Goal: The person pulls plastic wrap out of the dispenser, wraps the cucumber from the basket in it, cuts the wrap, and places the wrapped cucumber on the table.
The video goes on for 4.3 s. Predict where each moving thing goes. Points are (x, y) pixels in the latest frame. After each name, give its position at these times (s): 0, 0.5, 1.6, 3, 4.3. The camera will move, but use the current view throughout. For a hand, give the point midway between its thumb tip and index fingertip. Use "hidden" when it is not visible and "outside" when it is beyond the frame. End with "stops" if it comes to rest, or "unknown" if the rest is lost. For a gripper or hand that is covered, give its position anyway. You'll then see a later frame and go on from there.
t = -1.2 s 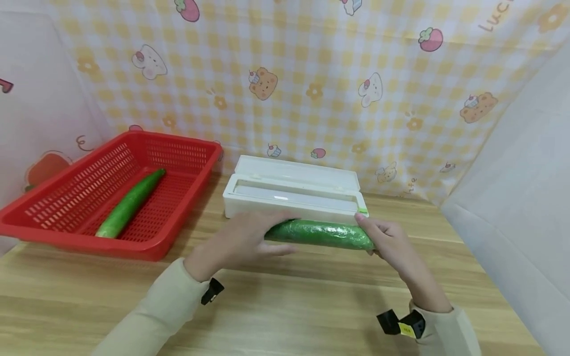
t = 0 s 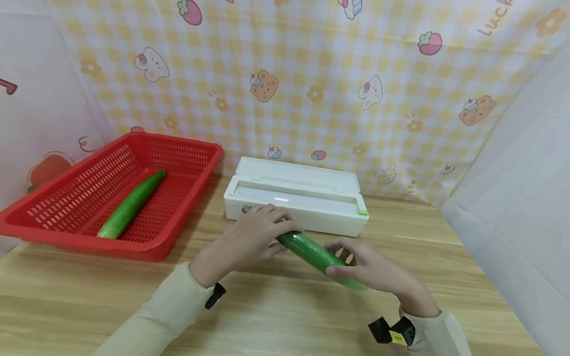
plastic-wrapped green cucumber: (310, 251) (319, 238) (374, 213) (408, 237) (404, 242)
left hand: (292, 241) (277, 209) (253, 218) stops
right hand: (321, 261) (330, 250) (381, 227) (413, 243) (408, 246)

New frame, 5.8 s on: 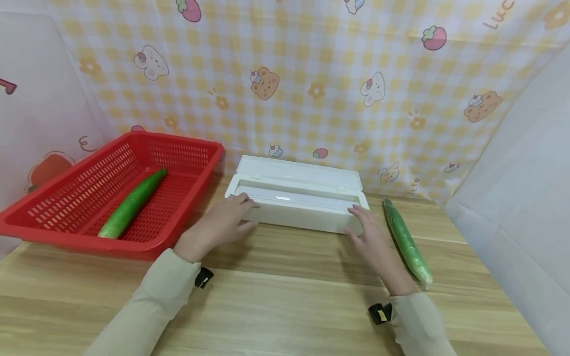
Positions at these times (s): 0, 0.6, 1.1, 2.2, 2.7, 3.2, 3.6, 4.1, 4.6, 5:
left hand: (254, 217) (243, 190) (243, 193) (245, 192) (245, 192) (242, 193) (242, 188) (243, 182) stops
right hand: (346, 220) (348, 210) (351, 209) (349, 206) (357, 203) (354, 209) (354, 207) (357, 198) stops

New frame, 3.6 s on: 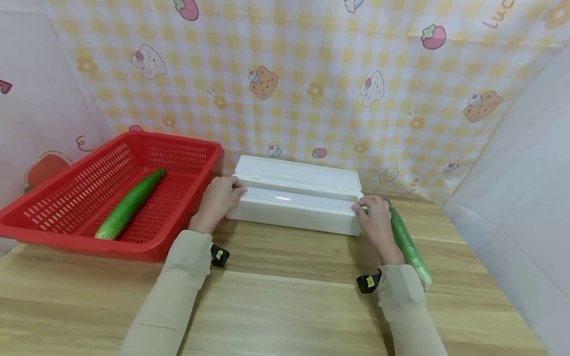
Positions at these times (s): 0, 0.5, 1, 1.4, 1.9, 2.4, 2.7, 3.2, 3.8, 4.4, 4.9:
clear plastic wrap sheet: (298, 199) (300, 195) (300, 192) (300, 193) (302, 188) (302, 184) (303, 180) (304, 178) (305, 176) stops
left hand: (241, 189) (241, 182) (241, 183) (243, 183) (241, 170) (237, 158) (235, 152) (233, 145) (229, 137) (224, 131) (219, 127)
right hand: (353, 207) (356, 198) (354, 200) (354, 198) (361, 188) (369, 181) (373, 177) (381, 172) (390, 167) (398, 165) (407, 164)

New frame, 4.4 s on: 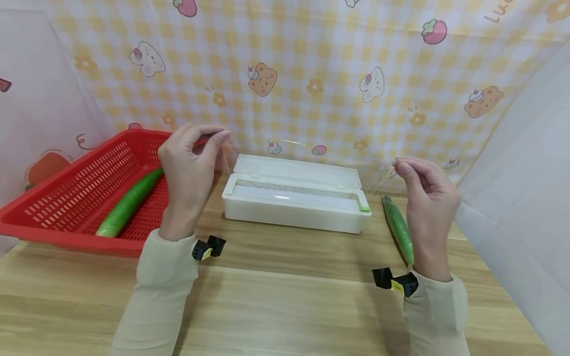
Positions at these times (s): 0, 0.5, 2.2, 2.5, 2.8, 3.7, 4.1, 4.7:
clear plastic wrap sheet: (304, 170) (304, 169) (301, 228) (296, 255) (293, 267) (290, 271) stops
left hand: (223, 129) (217, 124) (198, 236) (203, 288) (210, 317) (211, 330) (210, 326) (215, 298)
right hand: (398, 162) (407, 161) (416, 268) (395, 300) (371, 324) (355, 350) (355, 350) (346, 318)

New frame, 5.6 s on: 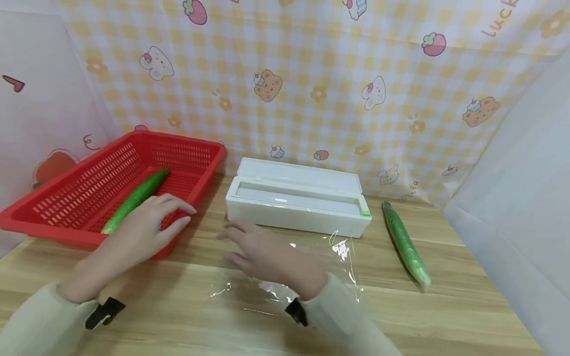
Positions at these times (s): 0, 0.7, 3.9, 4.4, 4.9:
green cucumber: (135, 200) (135, 200) hidden (146, 162) (203, 172)
left hand: (187, 218) (144, 179) unknown
right hand: (216, 248) (159, 246) (162, 248) (164, 248) (241, 206)

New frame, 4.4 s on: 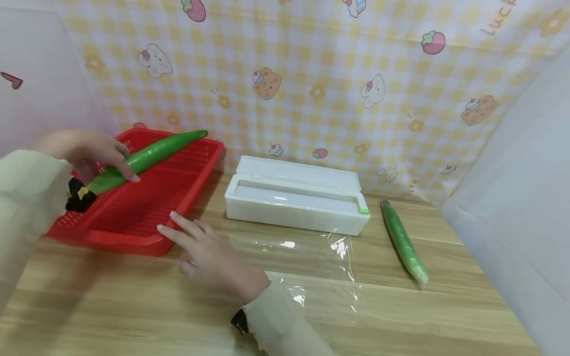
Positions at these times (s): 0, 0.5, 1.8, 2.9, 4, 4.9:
green cucumber: (145, 159) (202, 170) (294, 270) (291, 276) stops
clear plastic wrap sheet: (293, 267) (293, 267) (293, 267) (293, 267) (292, 258) (296, 250)
left hand: (126, 167) (184, 182) (260, 270) (258, 274) (267, 276) (272, 289)
right hand: (163, 245) (239, 203) (325, 277) (321, 282) (308, 315) (314, 287)

